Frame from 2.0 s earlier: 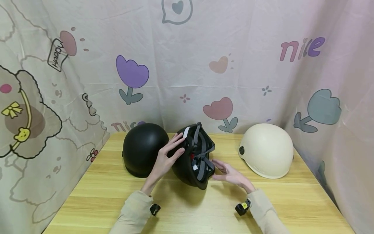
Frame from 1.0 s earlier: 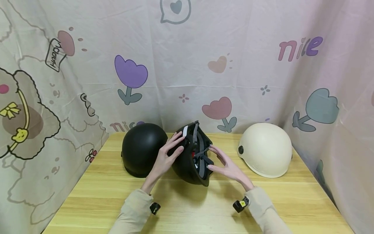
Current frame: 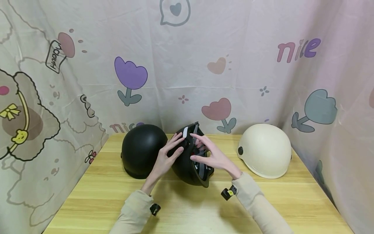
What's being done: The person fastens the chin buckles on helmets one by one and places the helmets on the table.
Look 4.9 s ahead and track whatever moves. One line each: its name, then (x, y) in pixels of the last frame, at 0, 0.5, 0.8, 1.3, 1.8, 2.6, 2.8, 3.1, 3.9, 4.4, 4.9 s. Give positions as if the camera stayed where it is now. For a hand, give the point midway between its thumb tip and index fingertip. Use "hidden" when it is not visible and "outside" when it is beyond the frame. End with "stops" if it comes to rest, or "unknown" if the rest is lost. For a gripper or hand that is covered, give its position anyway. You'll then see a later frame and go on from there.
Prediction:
black helmet: (189, 155) (189, 154) (188, 154) (186, 154) (186, 154) (184, 154) (183, 154) (182, 154) (185, 151) (188, 150) (192, 150)
left hand: (180, 145) (179, 144) (177, 142) (169, 141) (164, 144) (161, 141) (160, 140) (159, 138) (161, 136) (163, 141) (166, 148)
right hand: (187, 147) (184, 148) (184, 147) (184, 144) (185, 143) (188, 140) (190, 139) (192, 139) (198, 138) (205, 137) (211, 136)

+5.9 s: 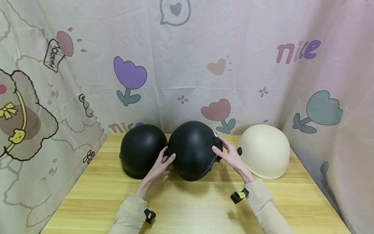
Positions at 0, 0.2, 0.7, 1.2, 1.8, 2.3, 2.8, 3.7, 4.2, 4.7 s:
left hand: (167, 151) (168, 152) (170, 153) (171, 153) (171, 153) (172, 155) stops
right hand: (212, 143) (212, 143) (212, 145) (212, 149) (212, 153) stops

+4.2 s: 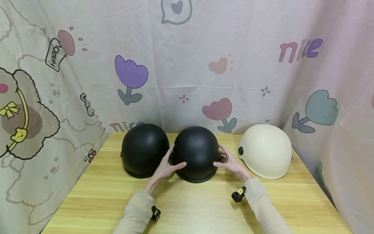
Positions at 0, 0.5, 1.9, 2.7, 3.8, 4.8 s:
cream white helmet: (265, 151) (265, 151) (265, 151) (265, 151) (264, 152) (261, 161)

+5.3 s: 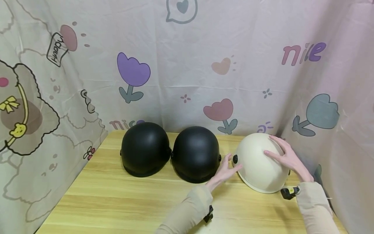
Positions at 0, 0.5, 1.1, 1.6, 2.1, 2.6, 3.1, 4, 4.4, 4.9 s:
cream white helmet: (262, 162) (262, 163) (261, 163) (261, 162) (260, 161) (259, 160) (259, 159) (258, 158) stops
left hand: (234, 160) (235, 159) (233, 157) (233, 155) (231, 153) (231, 149) (231, 145) (234, 138) (236, 134) (240, 133)
right hand: (266, 144) (266, 145) (269, 143) (271, 143) (273, 142) (272, 140) (266, 139) (266, 139) (265, 140) (259, 141)

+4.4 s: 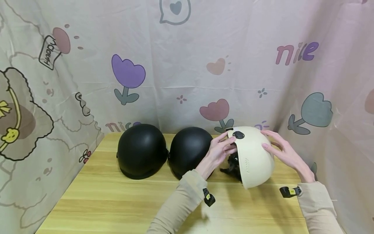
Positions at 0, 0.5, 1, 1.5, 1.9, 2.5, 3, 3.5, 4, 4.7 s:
cream white helmet: (252, 157) (251, 157) (251, 159) (252, 160) (253, 160) (255, 163) (256, 164) (257, 164) (258, 161) (259, 160)
left hand: (232, 135) (236, 133) (240, 135) (244, 136) (245, 138) (233, 145) (232, 155) (233, 167) (233, 168) (232, 163)
right hand: (261, 139) (255, 141) (255, 142) (256, 143) (259, 143) (256, 143) (259, 145) (267, 146) (275, 147) (281, 152)

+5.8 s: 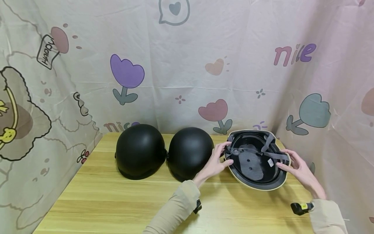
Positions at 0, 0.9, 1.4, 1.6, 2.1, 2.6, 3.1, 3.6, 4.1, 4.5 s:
right hand: (279, 159) (276, 155) (260, 153) (254, 155) (255, 159) (258, 155) (262, 157) (262, 160) (262, 154) (264, 156)

